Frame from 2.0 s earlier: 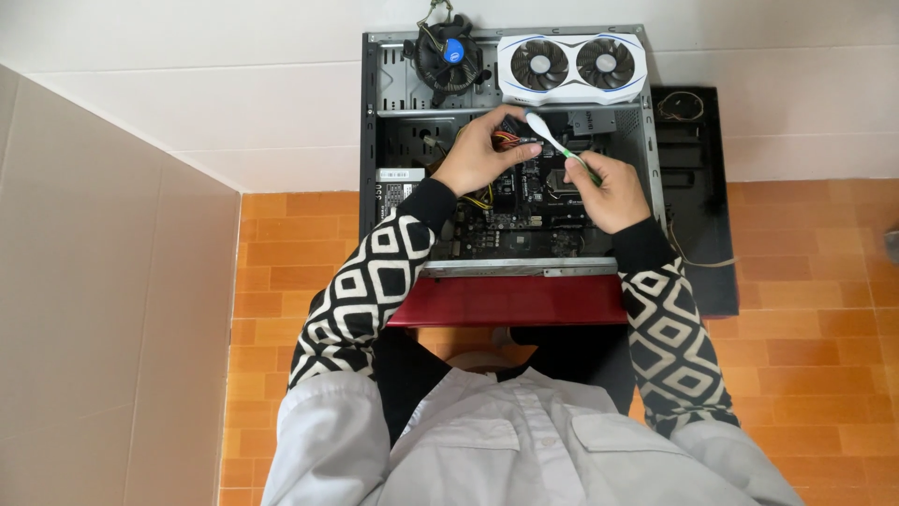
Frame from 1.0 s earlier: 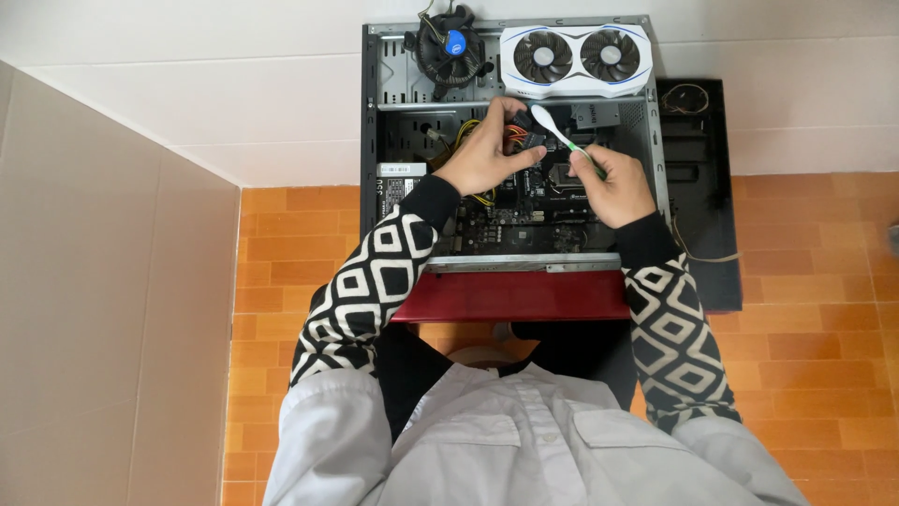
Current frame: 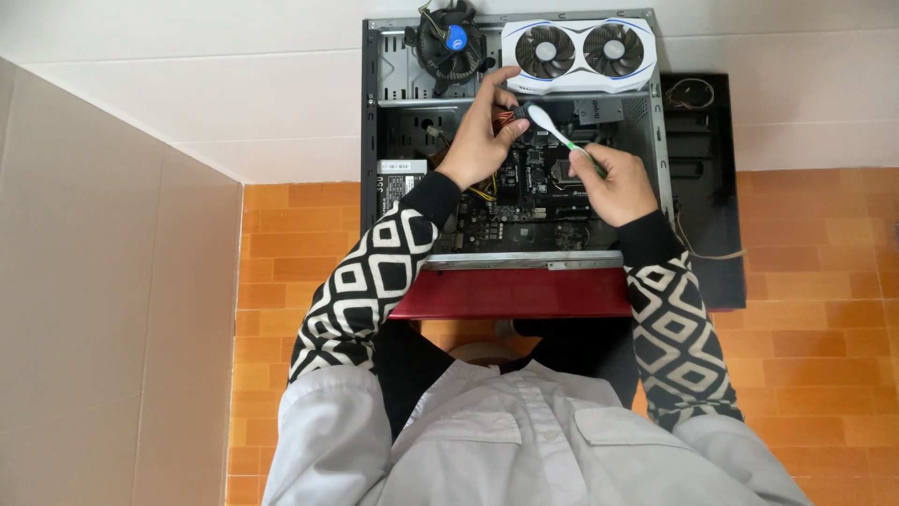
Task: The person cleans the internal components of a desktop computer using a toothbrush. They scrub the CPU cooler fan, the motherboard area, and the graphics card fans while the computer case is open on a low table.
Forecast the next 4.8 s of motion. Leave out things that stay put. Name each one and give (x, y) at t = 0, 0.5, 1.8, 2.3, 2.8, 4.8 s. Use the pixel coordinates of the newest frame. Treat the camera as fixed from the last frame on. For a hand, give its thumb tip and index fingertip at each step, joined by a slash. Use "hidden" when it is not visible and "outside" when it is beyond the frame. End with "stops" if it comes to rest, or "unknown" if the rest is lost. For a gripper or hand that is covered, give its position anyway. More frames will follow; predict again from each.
left hand: (524, 122)/(518, 72) (523, 122)/(524, 79) (525, 127)/(527, 85) stops

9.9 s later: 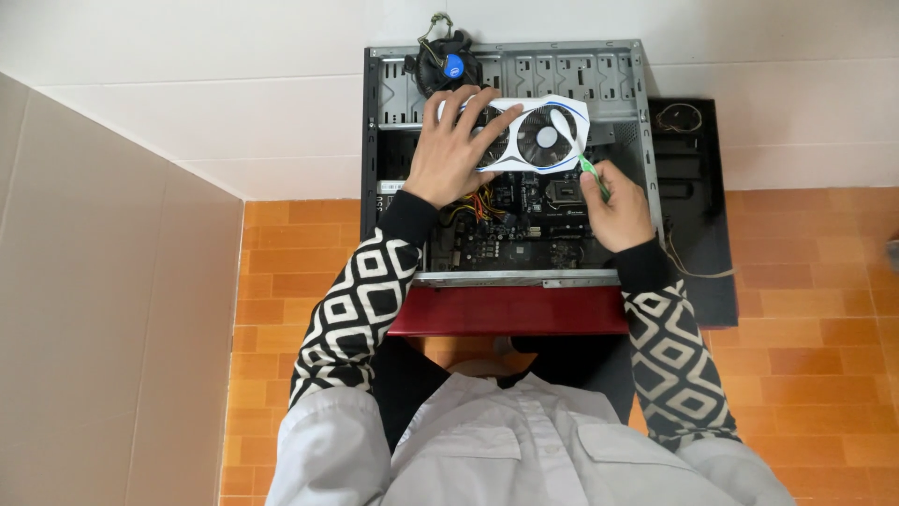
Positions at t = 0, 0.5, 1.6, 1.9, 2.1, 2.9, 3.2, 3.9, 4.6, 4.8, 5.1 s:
white and green toothbrush: (580, 155) (579, 157) (579, 156) (578, 158) (574, 160) (571, 163) (575, 161) (563, 168) (574, 162) (564, 169) (567, 166)

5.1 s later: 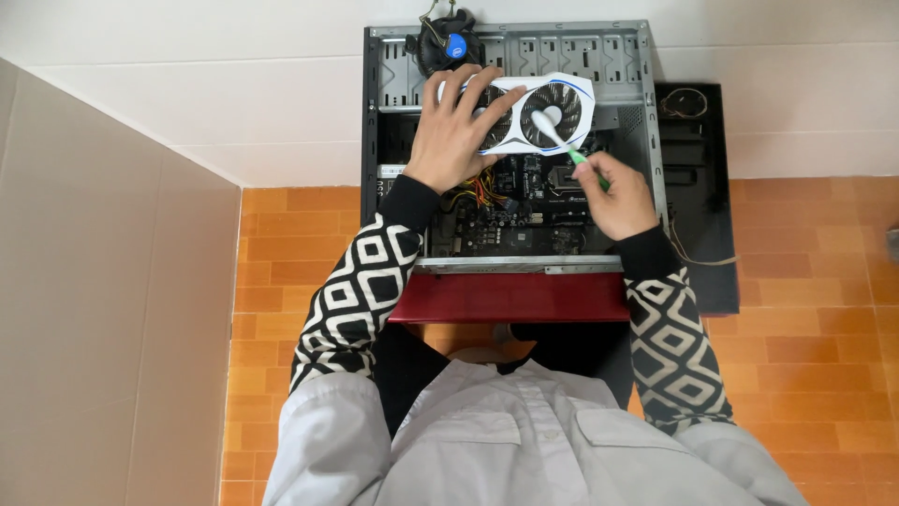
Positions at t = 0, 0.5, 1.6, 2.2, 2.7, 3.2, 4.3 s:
white and green toothbrush: (570, 150) (563, 157) (578, 145) (571, 148) (579, 142) (585, 138) (575, 151)

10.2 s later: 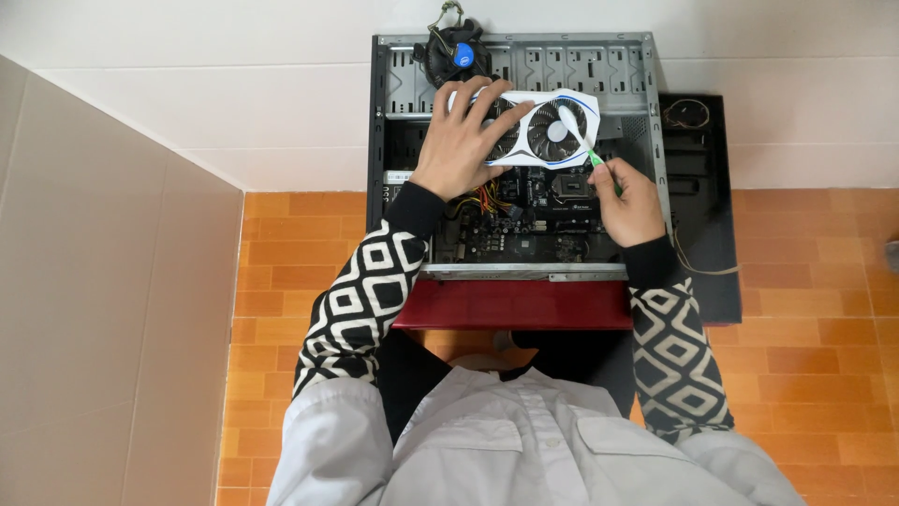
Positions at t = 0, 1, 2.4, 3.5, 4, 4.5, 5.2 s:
white and green toothbrush: (590, 152) (586, 154) (569, 163) (578, 158) stops
right hand: (598, 166)/(591, 187) (592, 171)/(585, 189) (584, 177)/(579, 191) (592, 174)/(583, 188) stops

